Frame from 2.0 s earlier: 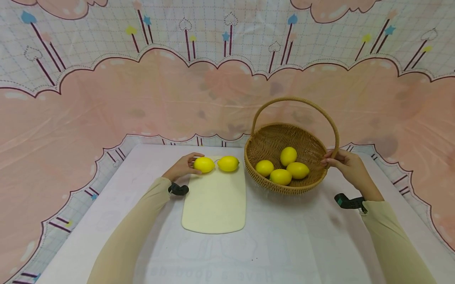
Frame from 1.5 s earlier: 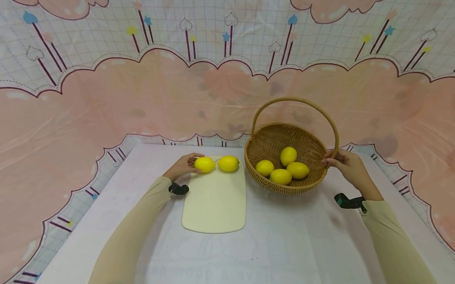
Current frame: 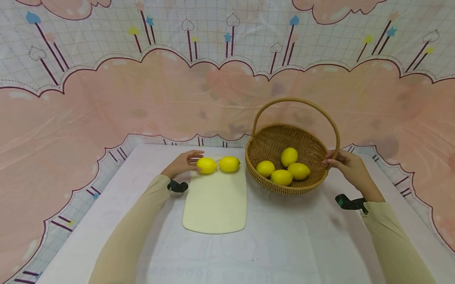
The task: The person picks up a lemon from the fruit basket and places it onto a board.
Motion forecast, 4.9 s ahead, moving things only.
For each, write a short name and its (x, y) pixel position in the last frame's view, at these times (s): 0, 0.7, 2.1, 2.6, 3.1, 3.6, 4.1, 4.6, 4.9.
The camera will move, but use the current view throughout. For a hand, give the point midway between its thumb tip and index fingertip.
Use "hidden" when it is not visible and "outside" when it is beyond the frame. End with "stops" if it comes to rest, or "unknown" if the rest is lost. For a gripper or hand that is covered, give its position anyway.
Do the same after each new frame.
left hand: (198, 161) (206, 142) (283, 147) (286, 159) (283, 169) (279, 174) (278, 177) stops

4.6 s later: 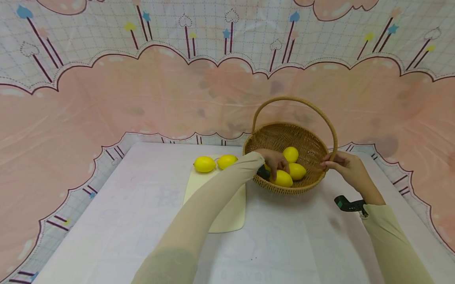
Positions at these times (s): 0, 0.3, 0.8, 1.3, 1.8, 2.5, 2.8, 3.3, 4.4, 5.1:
yellow lemon: (282, 178) (282, 179) (285, 179) (289, 180) (292, 180) (294, 178) (295, 175) (296, 174) (286, 151) (264, 153)
left hand: (278, 177) (278, 178) (281, 179) (286, 179) (288, 180) (290, 178) (291, 174) (293, 173) (282, 149) (260, 153)
right hand: (319, 162) (318, 162) (318, 162) (319, 162) (319, 162) (319, 162) (319, 161) (319, 161) (318, 161) (319, 150)

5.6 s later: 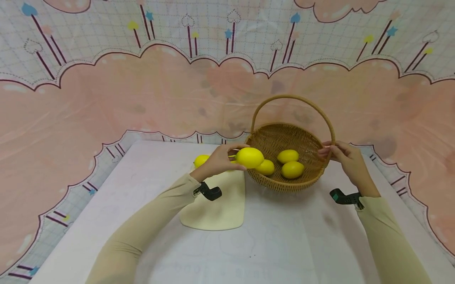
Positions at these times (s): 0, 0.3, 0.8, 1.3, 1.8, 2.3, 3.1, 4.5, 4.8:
yellow lemon: (250, 158) (239, 160) (226, 164) (223, 174) (225, 178) stops
left hand: (243, 157) (234, 160) (221, 165) (219, 173) (219, 178) stops

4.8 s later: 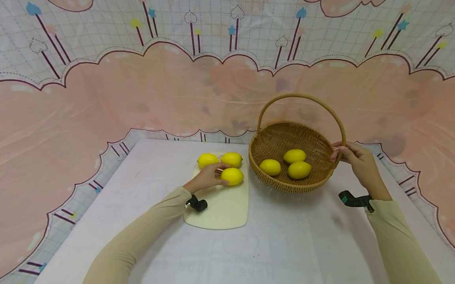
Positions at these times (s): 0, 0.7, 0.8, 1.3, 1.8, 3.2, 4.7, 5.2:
left hand: (225, 175) (225, 174) (225, 174) (225, 174) (225, 174) (224, 176) (256, 139) (276, 150)

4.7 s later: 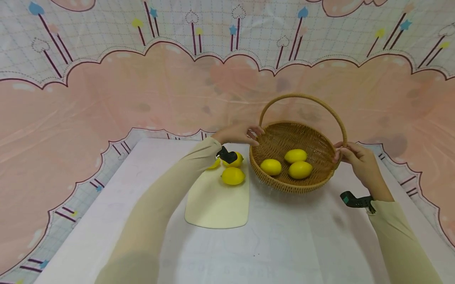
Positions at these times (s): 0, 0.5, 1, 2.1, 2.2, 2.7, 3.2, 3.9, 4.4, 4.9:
yellow lemon: (271, 167) (271, 167) (271, 167) (282, 173) (281, 174) (284, 175) stops
left hand: (257, 139) (277, 150) (279, 158) (280, 170) (280, 171) (280, 172) (278, 173) (280, 173) stops

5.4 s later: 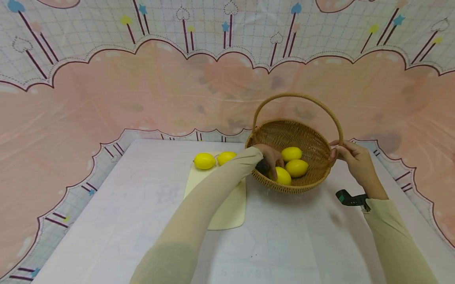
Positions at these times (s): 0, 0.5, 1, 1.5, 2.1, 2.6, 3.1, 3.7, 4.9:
yellow lemon: (282, 176) (282, 176) (282, 174) (285, 170) (286, 159) (281, 148) (270, 149) (245, 159) (203, 171)
left hand: (277, 175) (276, 175) (277, 174) (280, 169) (281, 157) (277, 148) (265, 149) (239, 158) (198, 171)

